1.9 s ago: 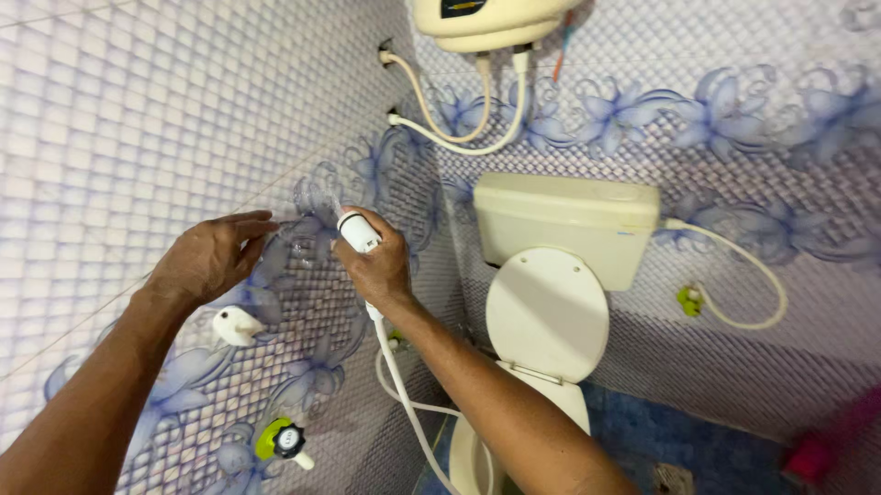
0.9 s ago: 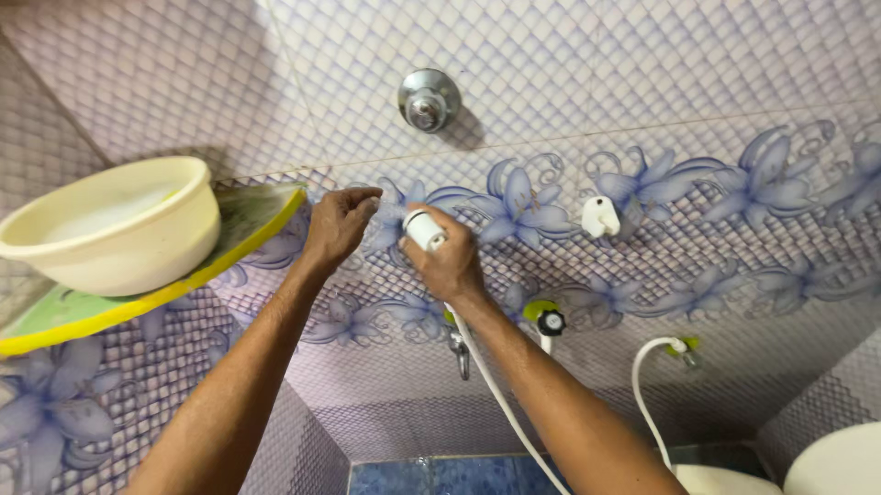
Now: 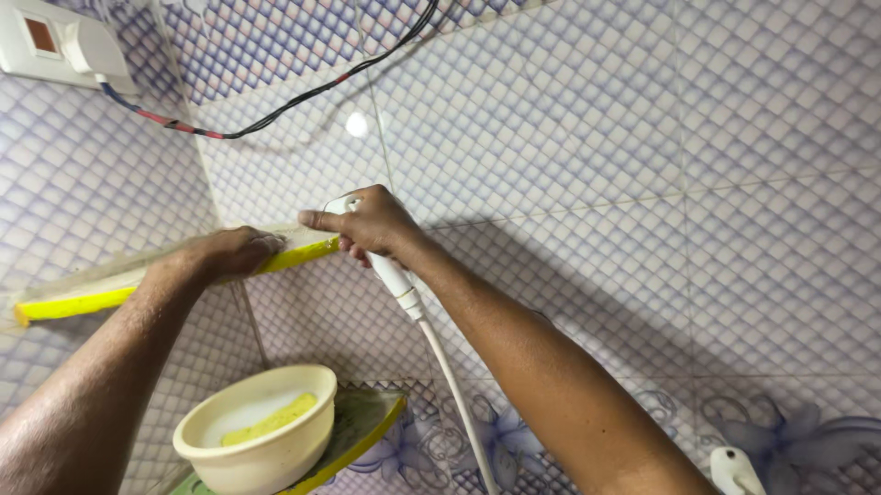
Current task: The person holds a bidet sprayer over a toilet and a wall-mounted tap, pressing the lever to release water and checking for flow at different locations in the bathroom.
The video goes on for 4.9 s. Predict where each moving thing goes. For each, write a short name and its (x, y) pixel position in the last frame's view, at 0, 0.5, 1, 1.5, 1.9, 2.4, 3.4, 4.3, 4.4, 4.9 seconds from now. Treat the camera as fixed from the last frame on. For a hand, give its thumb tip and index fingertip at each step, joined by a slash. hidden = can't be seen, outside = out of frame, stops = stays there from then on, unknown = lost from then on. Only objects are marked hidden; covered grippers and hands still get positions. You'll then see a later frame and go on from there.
white bidet sprayer: (377, 254) (387, 238) (370, 240) (374, 248) (403, 229) (371, 239) (312, 211) (302, 249) stops
left hand: (276, 243)/(260, 257) (268, 246)/(267, 250) (254, 251)/(268, 249) (258, 233)/(255, 235) (193, 210)/(192, 214) (154, 272)/(144, 274) (159, 265)/(150, 275) (133, 267)/(144, 246) (129, 256)/(133, 242) (133, 266)/(145, 265)
right hand: (304, 217)/(339, 232) (322, 202)/(356, 219) (318, 220)/(342, 224) (320, 224)/(336, 225) (339, 203)/(361, 207) (304, 206)/(321, 201) (282, 189)/(291, 163) (244, 231)/(249, 216) (246, 233)/(248, 216) (254, 236)/(253, 220)

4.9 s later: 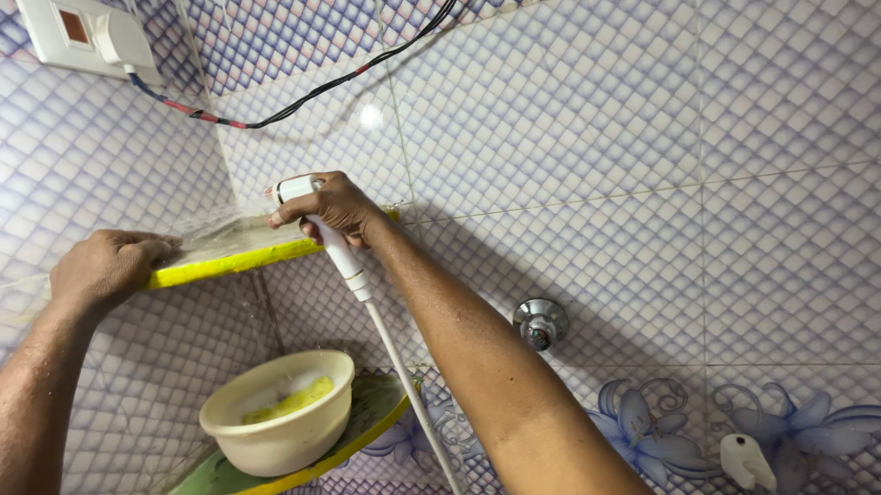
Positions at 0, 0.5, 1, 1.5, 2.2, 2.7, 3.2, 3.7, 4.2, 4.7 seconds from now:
white bidet sprayer: (326, 231) (360, 251) (358, 251) (353, 261) (365, 317) (408, 366) (382, 419) (382, 415) (407, 416) (409, 402)
cream plastic bowl with suds and sponge: (278, 411) (278, 411) (278, 411) (278, 411) (303, 397) (240, 435) (204, 444) (239, 433) (230, 433) (152, 468)
left hand: (159, 248)/(169, 247) (145, 242)/(165, 260) (181, 439)/(188, 406) outside (310, 416)/(267, 411) (228, 475)/(187, 456) (195, 490)/(153, 482) (228, 492)/(216, 487) outside outside
right hand: (277, 217)/(275, 202) (310, 237)/(306, 216) (321, 229)/(316, 204) (313, 244)/(302, 213) (320, 304)/(311, 278) (372, 350)/(372, 328) (341, 408)/(348, 381) (365, 411)/(360, 388) (371, 404)/(375, 379) (365, 389)/(387, 367)

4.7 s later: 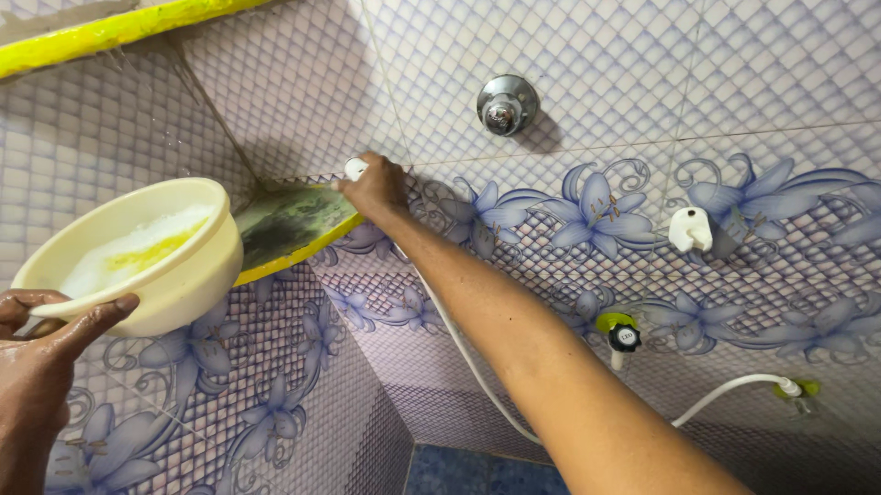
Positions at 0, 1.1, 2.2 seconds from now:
white bidet sprayer: (374, 201) (338, 236) (349, 172)
cream plastic bowl with suds and sponge: (132, 258) (110, 268) (163, 249)
left hand: (116, 311)/(73, 305) (87, 323)/(42, 317) (157, 298)/(137, 296)
right hand: (327, 189)/(349, 168) (291, 220)/(311, 209) (303, 153)/(319, 128)

